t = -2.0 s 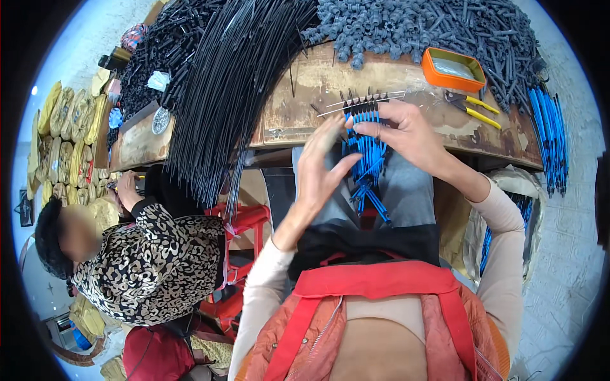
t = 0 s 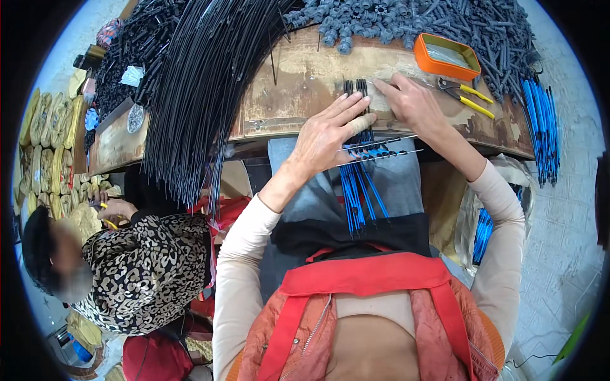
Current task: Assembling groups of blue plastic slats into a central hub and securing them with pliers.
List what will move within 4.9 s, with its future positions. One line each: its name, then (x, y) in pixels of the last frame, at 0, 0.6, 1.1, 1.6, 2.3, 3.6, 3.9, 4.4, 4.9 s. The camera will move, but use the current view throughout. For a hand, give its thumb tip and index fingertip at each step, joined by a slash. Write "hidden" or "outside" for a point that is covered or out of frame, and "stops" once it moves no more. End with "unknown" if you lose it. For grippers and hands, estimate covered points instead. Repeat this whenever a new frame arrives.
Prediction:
bundle of blue slats with black tips: (357, 164) (357, 161) (358, 163) (354, 163) (402, 126) (373, 176) (378, 163) stops
gray plastic hub: hidden hidden hidden hidden hidden hidden (353, 44) (340, 87) (345, 92)
left hand: (365, 149)/(374, 116) (365, 150)/(380, 113) (370, 153)/(390, 114) (366, 150)/(388, 113) (403, 149)/(395, 121) (346, 42)/(345, 35) (355, 54)/(354, 40) (335, 93)/(336, 73) (338, 97)/(339, 76)
right hand: (394, 101)/(377, 81) (383, 89)/(370, 77) (375, 89)/(359, 75) (391, 94)/(381, 74) (394, 124)/(373, 105) (361, 175)/(353, 158) (361, 159)/(354, 141) (361, 149)/(351, 135) (363, 147)/(352, 134)

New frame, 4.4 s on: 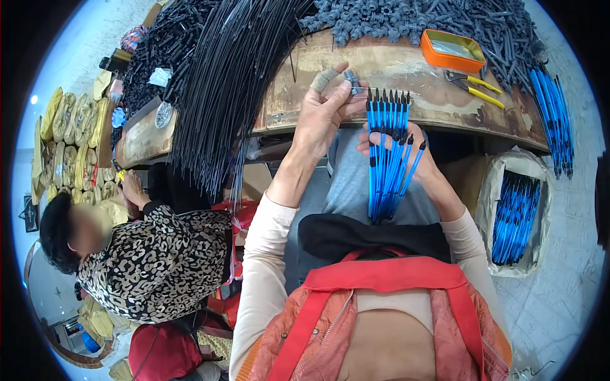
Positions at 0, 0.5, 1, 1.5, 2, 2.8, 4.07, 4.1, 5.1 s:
bundle of blue slats with black tips: (389, 152) (390, 150) (391, 150) (389, 152) (386, 151) (386, 153) (386, 158) (386, 159) (389, 168)
gray plastic hub: (352, 81) (357, 85) (358, 85) (363, 87) (363, 87) (360, 87) (367, 91) (367, 93) (374, 99)
left hand: (347, 85)/(348, 69) (350, 89)/(352, 71) (350, 87)/(354, 72) (353, 92)/(357, 80) (350, 96)/(356, 82) (359, 106)/(349, 90) (366, 105)/(357, 84) (367, 106)/(357, 84) (366, 109)/(373, 91)
right hand: (375, 137)/(365, 126) (376, 135)/(367, 126) (378, 136)/(367, 126) (377, 136)/(366, 127) (381, 133)/(365, 125) (380, 133)/(363, 126) (391, 142)/(385, 130) (391, 142)/(385, 130) (392, 142)/(380, 142)

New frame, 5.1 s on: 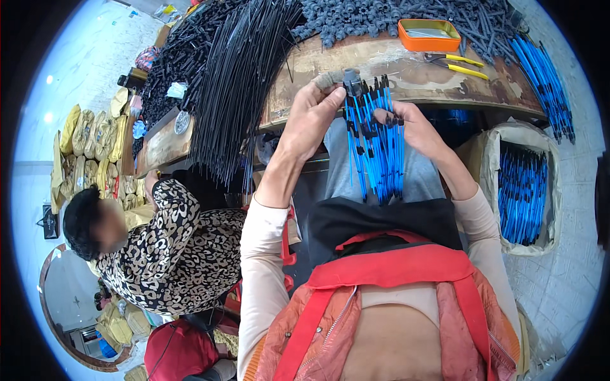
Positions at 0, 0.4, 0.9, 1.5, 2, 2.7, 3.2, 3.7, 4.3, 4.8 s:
bundle of blue slats with black tips: (376, 141) (379, 142) (380, 148) (378, 176) (362, 187) (373, 181) (372, 182) (368, 193) (355, 196) (350, 206)
gray plastic hub: (352, 81) (355, 86) (354, 89) (354, 123) (325, 138) (349, 120) (341, 117) (343, 136) (320, 146) (315, 161)
left hand: (344, 89)/(351, 76) (347, 95)/(358, 80) (345, 96)/(359, 80) (341, 133)/(344, 117) (336, 145)/(328, 139) (351, 132)/(365, 124) (352, 126)/(355, 112) (345, 150)/(354, 138) (339, 155)/(326, 149) (331, 169)/(325, 161)
right hand: (375, 117)/(367, 121) (377, 125)/(366, 124) (380, 135)/(395, 137) (374, 165)/(366, 173) (352, 176)/(356, 176) (367, 167)/(371, 174) (361, 161)/(368, 171) (356, 178)/(362, 185) (344, 184)/(347, 181) (354, 193)/(351, 186)

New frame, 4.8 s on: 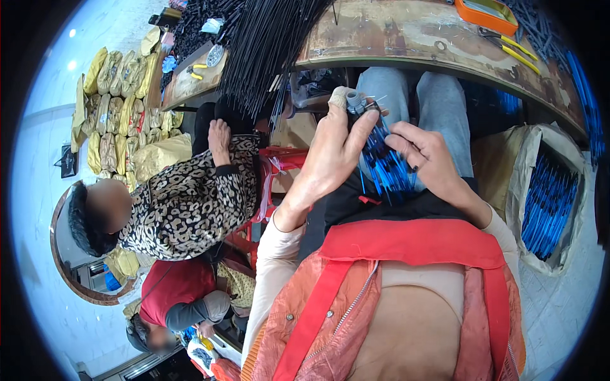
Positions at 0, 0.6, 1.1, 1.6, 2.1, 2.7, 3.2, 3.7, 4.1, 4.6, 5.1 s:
bundle of blue slats with black tips: (383, 155) (355, 180) (358, 182) (351, 186) (342, 129) (379, 90) (375, 105) (378, 129) (400, 152) (414, 142) (408, 141)
gray plastic hub: (356, 101) (323, 131) (327, 125) (322, 132) (291, 86) (370, 53) (374, 67) (379, 91) (411, 112) (419, 94) (412, 97)
yellow-handled pliers: (506, 46) (506, 46) (506, 46) (506, 46) (506, 46) (482, 18) (419, 55) (417, 74) (455, 129) (469, 113) (460, 119)
left hand: (371, 112)/(365, 104) (354, 156)/(349, 128) (358, 140)/(346, 131) (356, 149)/(345, 139) (343, 97)/(335, 93) (391, 64)/(384, 61) (393, 76)/(384, 72) (396, 105)/(387, 93) (424, 134)/(425, 113) (434, 115)/(439, 98) (426, 119)/(430, 103)
right hand: (390, 143)/(388, 135) (360, 164)/(360, 155) (368, 163)/(359, 149) (364, 167)/(356, 157) (448, 121)/(450, 115) (488, 30)/(486, 15) (435, 74)/(410, 47) (437, 86)/(408, 56) (457, 158)/(463, 125) (472, 149)/(474, 117) (468, 160)/(466, 122)

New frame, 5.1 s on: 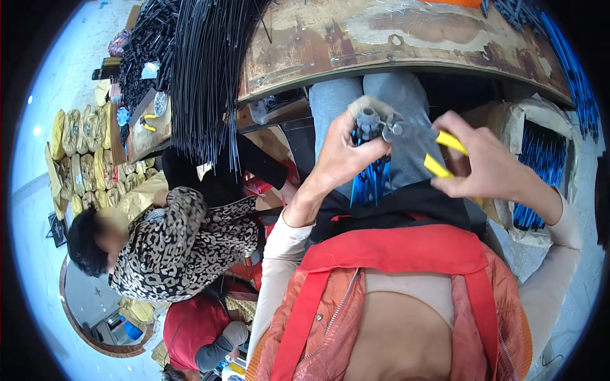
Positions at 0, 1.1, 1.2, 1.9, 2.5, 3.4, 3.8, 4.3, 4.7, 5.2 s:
bundle of blue slats with black tips: (372, 173) (368, 191) (372, 189) (372, 194) (386, 211) (344, 220) (353, 228) (358, 234) (355, 236) (351, 212)
gray plastic hub: (368, 119) (371, 138) (371, 134) (369, 140) (385, 154) (330, 171) (339, 179) (349, 191) (351, 193) (342, 163)
yellow-handled pliers: (429, 148) (436, 157) (436, 155) (428, 170) (449, 178) (391, 198) (410, 201) (420, 217) (419, 227) (410, 180)
left hand: (389, 141)/(390, 122) (392, 159)/(398, 138) (398, 160)/(403, 134) (405, 173)/(399, 150) (423, 192)/(418, 152) (369, 213)/(371, 178) (376, 225)/(380, 185) (384, 233)/(377, 199) (382, 238)/(375, 202) (383, 196)/(366, 178)
right hand: (444, 180)/(437, 135) (451, 172)/(471, 176) (445, 172)/(459, 169) (431, 179)/(421, 156) (462, 193)/(460, 160) (421, 217)/(424, 193) (433, 237)/(432, 200) (419, 230)/(423, 231) (414, 239)/(438, 252) (415, 212)/(447, 209)

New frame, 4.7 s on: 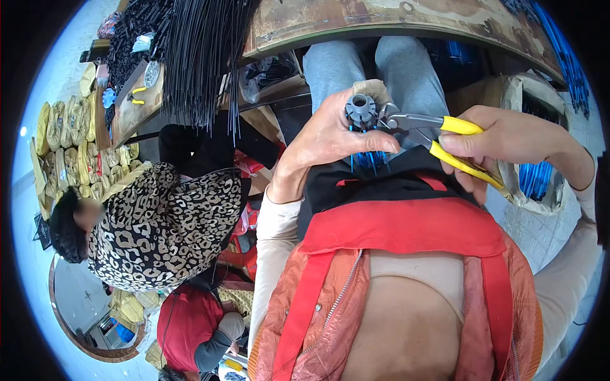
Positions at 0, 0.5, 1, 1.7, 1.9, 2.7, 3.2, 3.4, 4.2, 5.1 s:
bundle of blue slats with black tips: (368, 157) (362, 131) (363, 129) (448, 108) (447, 123) (385, 136) (389, 145) (393, 137) (396, 108) (393, 93)
gray plastic hub: (360, 108) (349, 79) (323, 58) hidden hidden hidden hidden hidden hidden hidden
yellow-handled pliers: (438, 134) (421, 90) (419, 61) outside stops
left hand: (400, 154)/(386, 120) (395, 110)/(375, 94) (362, 62)/(352, 62) (330, 55)/(353, 59) (326, 80)/(354, 77) (370, 125)/(372, 122) (375, 120)/(374, 133) (375, 113)/(379, 126) (381, 126)/(385, 110) (377, 97)/(376, 92)
right hand: (437, 143)/(460, 169) (433, 114)/(462, 120) (433, 77)/(445, 66) (430, 147)/(448, 87) (427, 155)/(430, 84) (390, 145)/(389, 107) (408, 147)/(391, 140) (407, 136)/(395, 134) (407, 112)/(396, 105) unknown

